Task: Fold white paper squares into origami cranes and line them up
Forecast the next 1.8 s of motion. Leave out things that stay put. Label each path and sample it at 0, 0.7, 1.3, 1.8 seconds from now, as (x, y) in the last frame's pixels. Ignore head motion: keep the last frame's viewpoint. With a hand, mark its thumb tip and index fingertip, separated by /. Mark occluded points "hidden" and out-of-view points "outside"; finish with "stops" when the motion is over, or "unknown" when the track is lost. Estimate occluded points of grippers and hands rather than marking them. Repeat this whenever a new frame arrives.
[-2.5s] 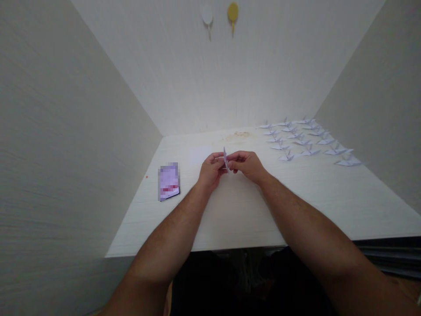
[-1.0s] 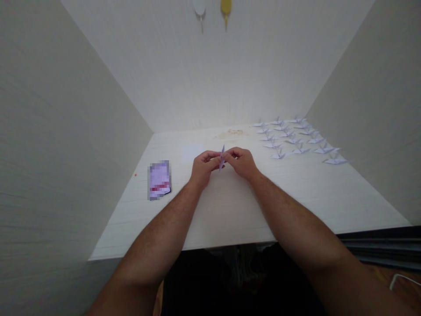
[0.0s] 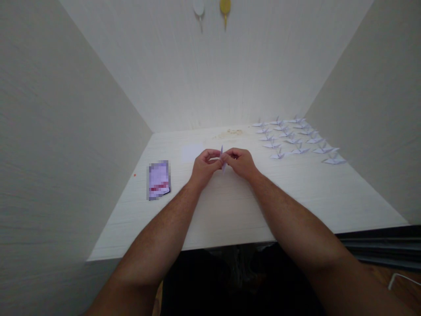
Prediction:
left hand: (225, 161)/(219, 155) (216, 157)/(213, 151) (217, 157)/(218, 150) (219, 153)/(218, 155)

